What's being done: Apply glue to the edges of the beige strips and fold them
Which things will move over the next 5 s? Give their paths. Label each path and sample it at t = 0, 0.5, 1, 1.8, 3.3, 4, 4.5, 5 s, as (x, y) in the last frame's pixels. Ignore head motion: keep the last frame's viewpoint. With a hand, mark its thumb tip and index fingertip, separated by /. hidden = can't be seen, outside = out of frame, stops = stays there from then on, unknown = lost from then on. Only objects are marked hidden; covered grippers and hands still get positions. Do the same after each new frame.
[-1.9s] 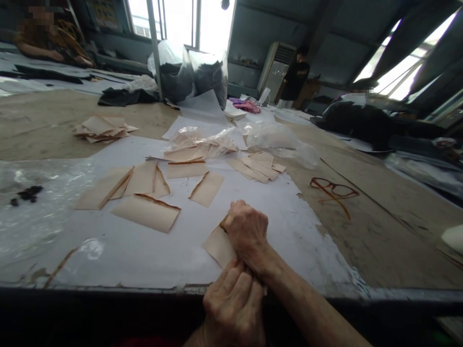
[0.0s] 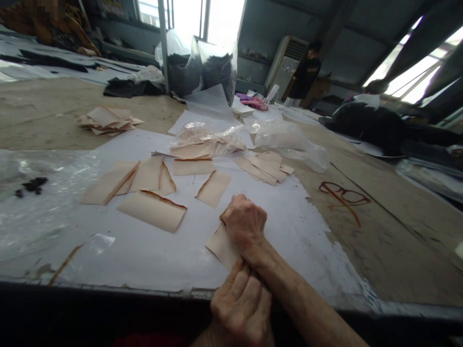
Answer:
beige strip: (229, 252) (241, 261) (230, 259) (224, 255) (222, 257) (236, 260) (222, 259) (222, 257)
amber-brown square block: (224, 220) (226, 195) (231, 232) (220, 214) (221, 222) (237, 206) (222, 231) (213, 216)
left hand: (260, 299)/(276, 288) (264, 306)/(278, 287) (262, 307)/(276, 306) (260, 292)/(271, 286) (259, 296)/(270, 294) (262, 304)/(273, 284) (259, 301)/(270, 305) (260, 296)/(270, 291)
right hand: (235, 198)/(236, 206) (237, 181)/(232, 192) (242, 213)/(242, 222) (229, 195)/(231, 205) (229, 201)/(232, 212) (246, 184)/(239, 201) (231, 208)/(233, 218) (219, 196)/(222, 205)

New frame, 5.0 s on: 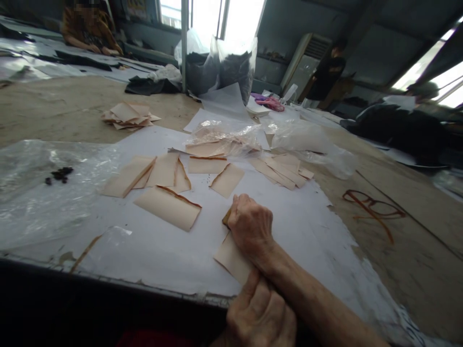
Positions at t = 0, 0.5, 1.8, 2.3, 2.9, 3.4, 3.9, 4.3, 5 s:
beige strip: (238, 262) (253, 265) (242, 265) (240, 265) (253, 264) (241, 265) (241, 265) (251, 265) (248, 265)
amber-brown square block: (229, 218) (251, 212) (236, 223) (239, 234) (247, 209) (231, 223) (232, 227) (239, 203) (227, 202)
left hand: (283, 312)/(292, 306) (283, 319)/(296, 301) (282, 314)/(296, 313) (279, 324)/(294, 317) (284, 326)/(294, 318) (278, 324)/(293, 325) (279, 315)/(289, 319) (280, 329)/(295, 317) (286, 322)/(294, 324)
right hand: (236, 197)/(238, 207) (258, 190)/(253, 208) (244, 205)/(245, 215) (247, 208)/(249, 218) (260, 191)/(252, 206) (243, 201)/(243, 209) (240, 205)/(242, 215) (250, 186)/(247, 197) (240, 186)/(238, 195)

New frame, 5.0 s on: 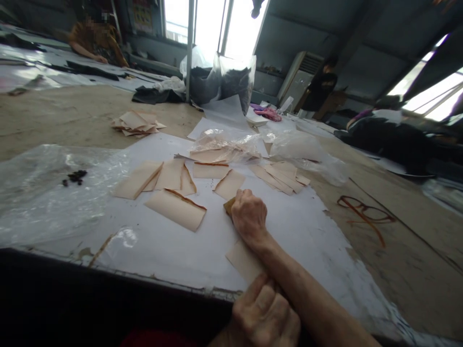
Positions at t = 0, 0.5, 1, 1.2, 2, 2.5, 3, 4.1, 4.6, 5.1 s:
beige strip: (250, 265) (246, 268) (254, 272) (255, 276) (260, 281) (285, 298) (280, 279) (271, 270) (273, 279) (274, 278)
amber-brown square block: (230, 206) (228, 224) (242, 224) (228, 227) (233, 230) (265, 234) (256, 220) (286, 251) (293, 231) (281, 235)
left hand: (287, 316)/(294, 320) (284, 311)/(291, 324) (281, 327)/(297, 323) (283, 319)/(291, 326) (295, 337)/outside outside (304, 335)/(319, 324) (295, 312)/(307, 303) (303, 322)/(311, 312) (299, 317)/(311, 308)
right hand: (242, 191)/(240, 201) (234, 205)/(236, 216) (250, 200)/(246, 212) (234, 208)/(237, 217) (238, 212)/(240, 221) (273, 208)/(267, 225) (264, 204)/(266, 211) (300, 230)/(297, 241) (305, 217)/(304, 226) (295, 221)/(296, 229)

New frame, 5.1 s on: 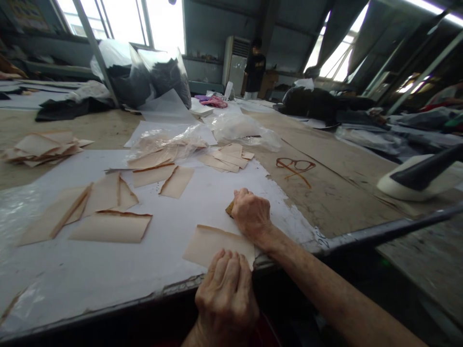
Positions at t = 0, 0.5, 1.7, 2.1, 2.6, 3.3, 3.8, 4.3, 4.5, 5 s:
beige strip: (219, 249) (216, 248) (232, 261) (221, 248) (220, 246) (220, 245) (221, 244) (218, 245) (219, 244) (215, 244)
amber-brown square block: (231, 209) (229, 215) (245, 199) (242, 205) (233, 212) (250, 209) (241, 220) (268, 217) (270, 215) (262, 213)
left hand: (242, 269)/(250, 258) (240, 267)/(248, 256) (229, 217)/(228, 217) (212, 227)/(223, 206) (221, 245)/(234, 239) (212, 248)/(228, 241) (220, 240)/(230, 231) (218, 243)/(228, 231) (218, 243)/(227, 233) (218, 244)/(229, 235)
right hand: (237, 192)/(242, 198) (234, 199)/(239, 206) (253, 188)/(252, 196) (251, 188)/(251, 196) (244, 193)/(242, 203) (245, 195)/(242, 202) (243, 197)/(249, 213) (252, 203)/(250, 211) (255, 203)/(253, 209) (250, 205)/(247, 206)

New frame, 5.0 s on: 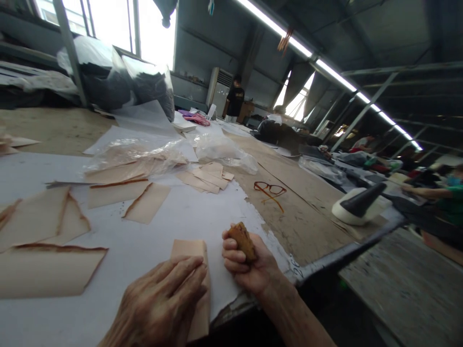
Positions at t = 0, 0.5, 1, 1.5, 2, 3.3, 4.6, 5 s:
beige strip: (191, 288) (187, 280) stops
amber-brown square block: (243, 242) (218, 241) (212, 248) (220, 241) (211, 227) (217, 226) (211, 238) (217, 234)
left hand: (194, 288)/(209, 275) (212, 262)/(217, 258) (210, 263)/(212, 268) (207, 304)/(215, 273) (205, 298)/(212, 269) (205, 302)/(213, 274) (203, 299)/(215, 270) (204, 299)/(214, 270)
right hand: (231, 231)/(228, 234) (220, 222)/(213, 232) (218, 242)/(218, 230) (216, 233)/(220, 230) (208, 224)/(214, 214) (213, 220)/(220, 215) (209, 231)/(213, 223) (213, 227)/(219, 223)

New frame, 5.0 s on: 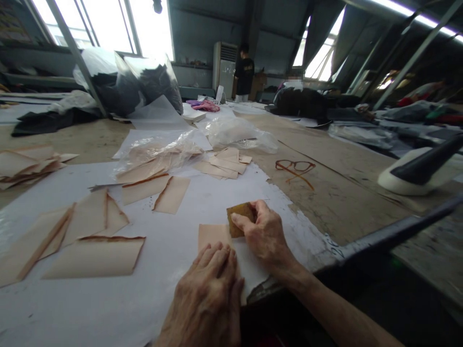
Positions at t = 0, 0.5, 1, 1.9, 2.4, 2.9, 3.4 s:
beige strip: (216, 263) (216, 263) (217, 264) (226, 275) stops
amber-brown square block: (241, 219) (238, 217) (243, 214) (237, 217) (248, 225) (245, 229) (239, 224)
left hand: (236, 280)/(242, 254) (235, 281)/(242, 253) (235, 282)/(242, 255) (226, 248)/(230, 238) stops
right hand: (236, 213)/(242, 209) (235, 212)/(240, 205) (239, 204)/(244, 202) (237, 212)/(239, 207) (242, 218)/(246, 216) (242, 221)/(245, 218) (238, 219)/(239, 215)

